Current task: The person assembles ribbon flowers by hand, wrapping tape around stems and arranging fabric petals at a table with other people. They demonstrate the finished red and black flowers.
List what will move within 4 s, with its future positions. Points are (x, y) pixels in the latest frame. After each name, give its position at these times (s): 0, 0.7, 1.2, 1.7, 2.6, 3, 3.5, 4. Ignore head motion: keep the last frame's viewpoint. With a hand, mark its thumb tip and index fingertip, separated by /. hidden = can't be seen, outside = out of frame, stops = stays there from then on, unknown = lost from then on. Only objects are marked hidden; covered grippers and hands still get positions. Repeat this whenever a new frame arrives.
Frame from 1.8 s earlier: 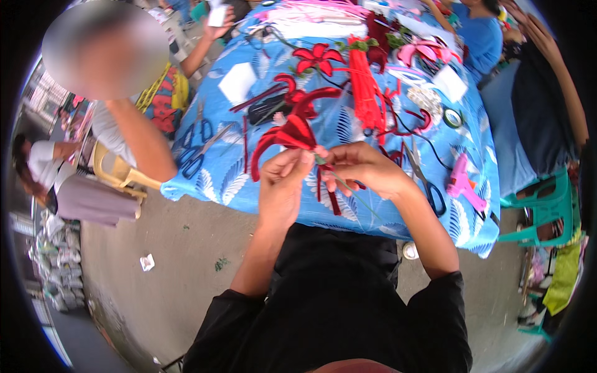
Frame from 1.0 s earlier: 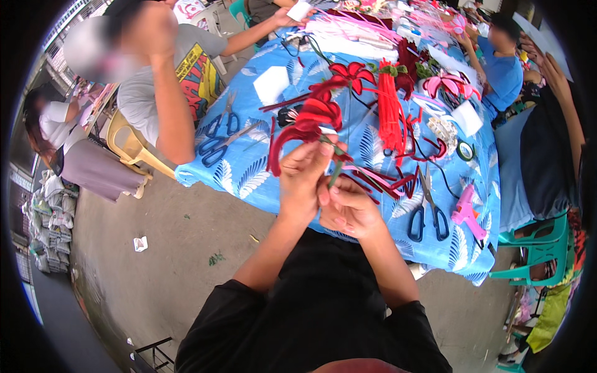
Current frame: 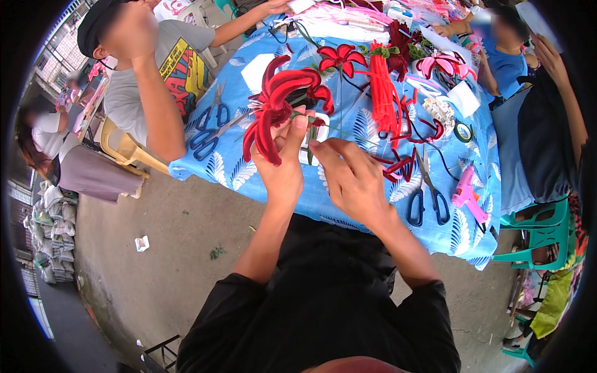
red pipe-cleaner flower with green stem: (277, 105) (276, 109) (272, 109) (275, 104) (269, 96) (273, 95) (267, 97) (250, 93)
left hand: (300, 121)/(294, 109) (302, 117)/(295, 111) (290, 130)/(293, 121) (288, 128)/(300, 120) (291, 109)/(290, 104) (298, 105)/(297, 102) (288, 115)/(295, 104) (276, 112)/(283, 102)
right hand: (329, 167)/(317, 148) (319, 148)/(318, 139) (327, 115)/(328, 111) (320, 130)/(321, 136) (326, 158)/(322, 147) (324, 135)/(315, 122) (328, 124)/(330, 117) (318, 118)/(320, 112)

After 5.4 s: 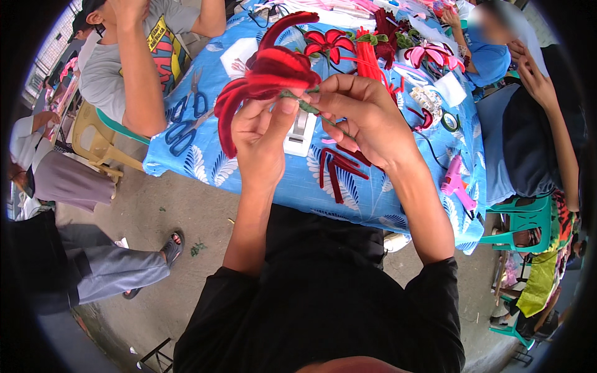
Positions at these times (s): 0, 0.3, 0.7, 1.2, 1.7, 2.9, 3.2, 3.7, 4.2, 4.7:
red pipe-cleaner flower with green stem: (269, 80) (272, 77) (270, 75) (275, 78) (266, 65) (270, 71) (272, 70) (270, 65) (263, 71) (254, 62)
left hand: (288, 105)/(293, 88) (316, 112)/(300, 84) (315, 102)/(304, 85) (298, 90)/(304, 77) (293, 82)/(298, 72) (289, 81)/(291, 71) (293, 84)/(302, 71) (293, 79)/(303, 71) (286, 81)/(293, 67) (275, 77)/(284, 61)
right hand: (318, 99)/(317, 103) (325, 92)/(328, 95) (330, 88)/(335, 93) (332, 85)/(336, 91) (327, 86)/(327, 89) (324, 88)/(323, 86) (325, 91)/(319, 90) (324, 91)/(315, 91) (324, 88)/(319, 91) (317, 92)/(310, 94)

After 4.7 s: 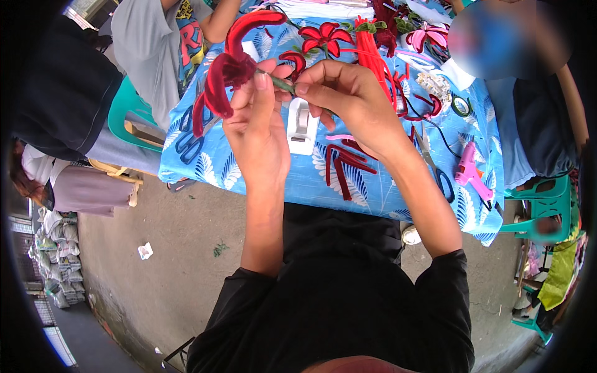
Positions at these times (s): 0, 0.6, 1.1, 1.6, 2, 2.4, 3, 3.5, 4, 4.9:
red pipe-cleaner flower with green stem: (238, 70) (241, 67) (226, 68) (250, 68) (272, 56) (269, 57) (269, 61) (283, 58) (318, 60) (239, 76)
left hand: (260, 82)/(268, 64) (256, 89)/(275, 71) (243, 89)/(265, 75) (255, 97)/(279, 84) (267, 86)/(293, 61) (278, 87)/(295, 76) (286, 80)/(309, 76) (302, 87)/(312, 77) (327, 92)/(338, 87) (241, 97)/(234, 96)
right hand: (306, 90)/(300, 93) (301, 94)/(291, 96) (309, 97)/(304, 94) (296, 121)/(295, 117) (302, 118)/(303, 116) (303, 112)/(309, 114) (307, 116)/(314, 114) (319, 106)/(322, 109) (331, 119)/(336, 114) (357, 147)/(359, 143)

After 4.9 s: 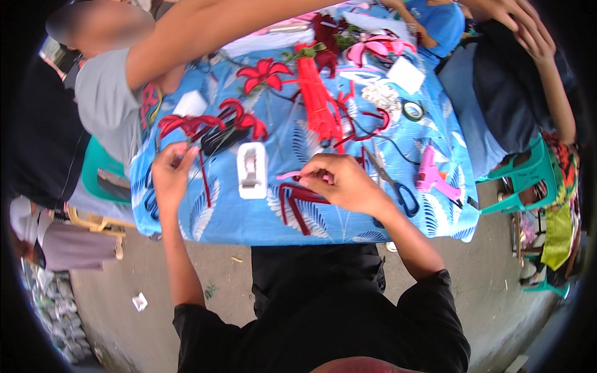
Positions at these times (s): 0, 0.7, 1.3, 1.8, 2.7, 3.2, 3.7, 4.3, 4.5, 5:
red pipe-cleaner flower with green stem: (190, 129) (198, 130) (189, 136) (185, 136) (182, 138) (186, 137) stops
translucent white wrapping sheet: hidden (387, 25) (365, 22) (354, 15) outside outside outside outside (422, 6) (363, 133)
left hand: (195, 150)/(190, 148) (196, 150)/(198, 150) (188, 157)/(192, 159) (185, 158)/(190, 158) (182, 159)/(189, 158) (184, 158)/(192, 159) (187, 159)/(194, 160) (191, 159)/(198, 159) (188, 158)/(196, 158) (200, 157)/(202, 160)
right hand: (307, 183)/(310, 178) (393, 60)/(389, 56) (374, 29)/(371, 16) (359, 17)/(361, 15) outside outside outside outside (482, 11)/(481, 15) (395, 148)/(400, 145)

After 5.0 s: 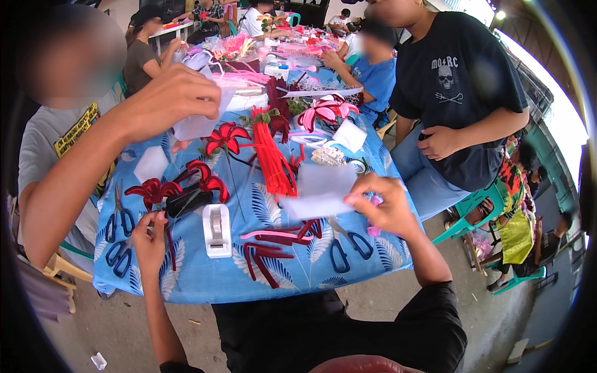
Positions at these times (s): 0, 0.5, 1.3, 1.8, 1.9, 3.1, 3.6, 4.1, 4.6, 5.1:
translucent white wrapping sheet: (322, 191) (315, 226) (307, 229) (287, 239) (282, 246) (277, 252) stops
translucent white wrapping sheet: hidden hidden (306, 210) (359, 202) (361, 204) (343, 193) (282, 196) stops
left hand: (163, 215)/(164, 218) (152, 221)/(151, 223) (277, 238)/(270, 228) (240, 234)/(251, 225) (232, 242)/(244, 232) (158, 291)/(152, 281) (169, 244)/(168, 239) (161, 226)/(155, 222) (171, 228)/(161, 225) (177, 228)/(172, 230)
right hand: (349, 201)/(352, 198) (315, 264)/(313, 260) (330, 208)/(331, 211) (406, 165)/(404, 166) (399, 163)/(399, 167) (341, 218)/(340, 203) (307, 242)/(306, 230) (205, 161)/(205, 154) (162, 150)/(158, 135) (148, 153)/(146, 134)

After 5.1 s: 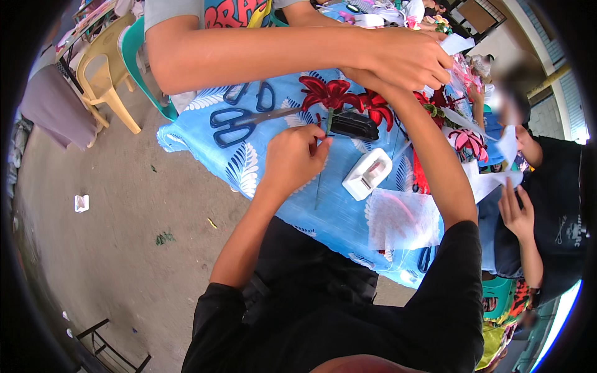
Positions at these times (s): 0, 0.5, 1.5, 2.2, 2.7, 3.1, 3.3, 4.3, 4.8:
red pipe-cleaner flower with green stem: (330, 96) (331, 97) (244, 79) (261, 127) (293, 139) (315, 146) (319, 153) (425, 161) (449, 164)
white foam block: hidden (373, 70) (311, 163) (305, 177) stops
left hand: (331, 142)/(320, 139) (321, 137)/(319, 139) (228, 138)/(235, 136) (264, 165)/(251, 137) (280, 160)/(269, 124) (285, 159)/(277, 132) (289, 164)/(281, 137) (400, 177)/(413, 157) (431, 182)/(445, 161)
right hand: (340, 56)/(347, 40) (371, 84)/(385, 65) (328, 190)/(327, 178) (365, 194)/(358, 179) (409, 208)/(389, 176) (409, 188)/(429, 127) (405, 189)/(414, 143) (463, 203)/(475, 176) (482, 217)/(461, 214)

